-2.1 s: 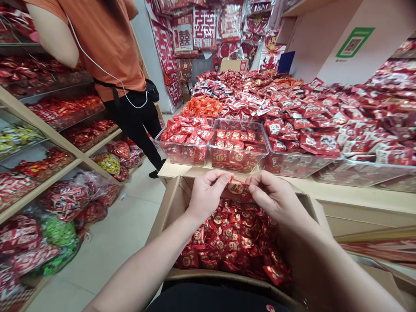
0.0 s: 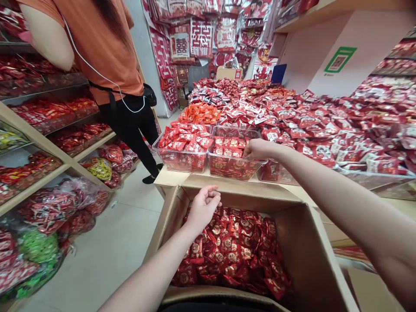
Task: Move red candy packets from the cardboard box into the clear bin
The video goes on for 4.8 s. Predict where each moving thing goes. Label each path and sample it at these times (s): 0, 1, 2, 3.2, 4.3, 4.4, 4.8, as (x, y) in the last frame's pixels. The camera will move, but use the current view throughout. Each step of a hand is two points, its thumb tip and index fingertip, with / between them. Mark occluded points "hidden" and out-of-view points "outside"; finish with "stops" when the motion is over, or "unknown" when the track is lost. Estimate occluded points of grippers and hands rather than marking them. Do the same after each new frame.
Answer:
red and gold candy packet: hidden hidden (237, 211) (251, 141) hidden hidden hidden
red and gold candy packet: hidden hidden hidden (233, 216) (238, 200) (244, 199) (233, 197)
left hand: (220, 195)/(218, 188) (221, 228)/(220, 214) (245, 228)/(239, 199) (231, 214)/(228, 195) (228, 202)/(222, 187) (227, 200)/(224, 190) (232, 204)/(235, 206)
right hand: (248, 159)/(245, 161) (252, 203)/(250, 204) (246, 220)/(250, 216) (253, 135)/(250, 135) (245, 197)/(243, 198) (249, 196)/(247, 197) (234, 208)/(229, 200)

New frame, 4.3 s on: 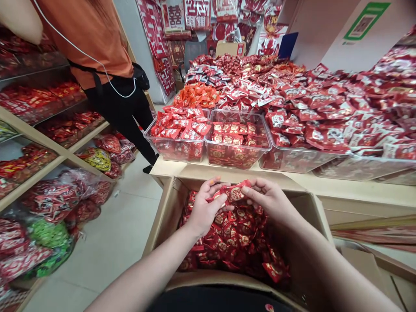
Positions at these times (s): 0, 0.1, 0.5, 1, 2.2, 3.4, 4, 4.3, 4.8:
red and gold candy packet: (237, 193) (243, 192) (231, 190) (233, 190) (217, 121) hidden hidden hidden hidden
red and gold candy packet: (218, 194) (217, 197) (218, 201) (218, 206) hidden (222, 197) (231, 133) (228, 129) hidden
left hand: (226, 195)/(220, 179) (225, 193)/(222, 182) (230, 197)/(234, 199) (225, 191)/(229, 193) unknown
right hand: (244, 190)/(243, 191) (249, 188)/(246, 189) (232, 201)/(227, 192) (238, 193)/(236, 191) (217, 117)/(217, 121) (234, 193)/(233, 192) (226, 119)/(226, 121) (229, 129)/(230, 129) (222, 187)/(220, 188)

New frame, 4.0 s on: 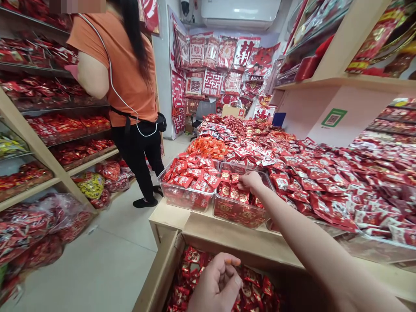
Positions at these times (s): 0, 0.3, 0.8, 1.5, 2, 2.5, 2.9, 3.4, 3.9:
red and gold candy packet: hidden hidden hidden hidden hidden hidden (260, 278) (255, 277) (252, 263)
red and gold candy packet: hidden hidden hidden hidden hidden hidden (230, 281) (246, 311) (237, 302)
left hand: (242, 277)/(240, 266) (244, 283)/(244, 275) outside/(226, 291) outside/(222, 292) outside (230, 307)/(232, 278) (233, 261)/(236, 251) (253, 297)/(249, 254) (250, 284)/(245, 259)
right hand: (237, 172)/(237, 173) (239, 180)/(241, 180) (236, 253)/(233, 253) outside outside outside/(220, 286) (268, 265)/(268, 280) (275, 278)/(263, 266) (263, 282)/(260, 256)

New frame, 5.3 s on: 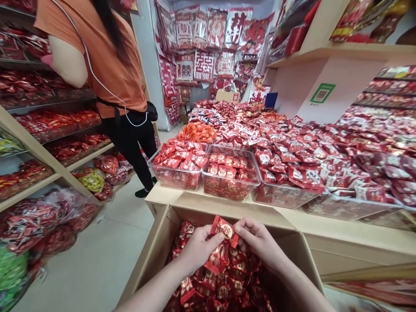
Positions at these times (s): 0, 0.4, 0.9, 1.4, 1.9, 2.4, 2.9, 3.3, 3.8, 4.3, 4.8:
red and gold candy packet: (226, 231) (240, 159) (235, 165) hidden hidden hidden hidden hidden hidden hidden hidden
red and gold candy packet: (217, 257) (217, 252) (221, 251) (216, 245) (218, 231) (223, 232) (226, 232) (227, 231) (246, 171) (240, 164) hidden
left hand: (225, 234)/(231, 232) (220, 230)/(223, 237) (224, 236)/(226, 242) (218, 229)/(221, 230) (219, 232)/(213, 209) (230, 239)/(221, 210) (223, 228)/(234, 227) (232, 237)/(240, 234) (220, 228)/(226, 231) (229, 252)/(232, 251) (224, 248)/(231, 244)
right hand: (236, 226)/(236, 235) (242, 153)/(242, 155) (233, 154)/(233, 156) (231, 160)/(233, 164) (221, 244)/(224, 232) (234, 239)/(233, 235) (233, 244)/(227, 244) (238, 235)/(237, 221) (249, 178)/(250, 176) (236, 155)/(238, 155) (239, 160)/(238, 160)

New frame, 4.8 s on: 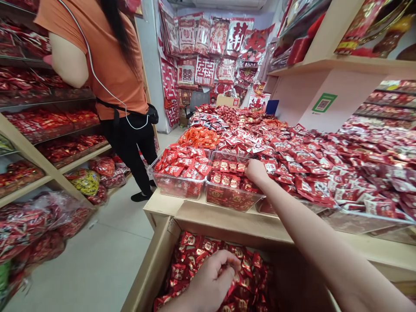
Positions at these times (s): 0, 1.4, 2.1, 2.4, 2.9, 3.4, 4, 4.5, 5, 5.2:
red and gold candy packet: (230, 282) (236, 255) hidden hidden hidden hidden hidden hidden hidden hidden
red and gold candy packet: hidden hidden hidden hidden hidden (250, 281) (235, 264) (233, 252) (235, 251) (233, 249)
red and gold candy packet: hidden hidden hidden hidden hidden (229, 256) (223, 245) (223, 251) (218, 251) (215, 251)
left hand: (234, 270)/(241, 265) (234, 248)/(233, 244) (230, 272)/(231, 272) (229, 282)/(230, 284) (227, 279)/(228, 264) (232, 253)/(235, 251) (235, 252)/(234, 236) (244, 272)/(235, 233) (237, 255)/(238, 250) (234, 252)/(234, 247)
right hand: (245, 169)/(244, 168) (248, 254)/(246, 254) (248, 270)/(244, 256) (245, 290)/(238, 256) (243, 268)/(235, 258) (246, 269)/(240, 260) (240, 270)/(241, 263) (241, 260)/(241, 251) (241, 261)/(242, 253) (241, 260)/(246, 256)

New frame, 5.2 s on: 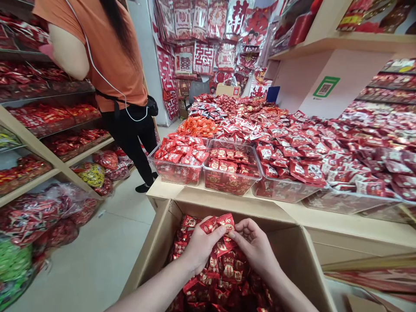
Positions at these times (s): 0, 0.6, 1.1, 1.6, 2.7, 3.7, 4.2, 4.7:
red and gold candy packet: (226, 224) (215, 155) (216, 160) hidden hidden hidden hidden hidden
red and gold candy packet: (222, 245) (222, 243) (227, 238) (217, 222) (223, 229) (227, 164) hidden hidden
red and gold candy packet: (209, 226) (209, 229) (211, 230) (201, 218) (208, 229) (205, 216) (223, 232) (231, 225)
left hand: (226, 226)/(227, 223) (227, 236)/(222, 228) (227, 238)/(224, 230) (216, 223)/(212, 212) (224, 228)/(219, 226) (211, 217)/(211, 214) (230, 237)/(233, 219) (226, 225)/(222, 212)
right hand: (233, 233)/(238, 230) (213, 160)/(219, 158) (214, 168)/(218, 169) (222, 197)/(226, 199) (229, 235)/(228, 235) (223, 165)/(229, 166) (231, 226)/(232, 221) (239, 228)/(241, 213)

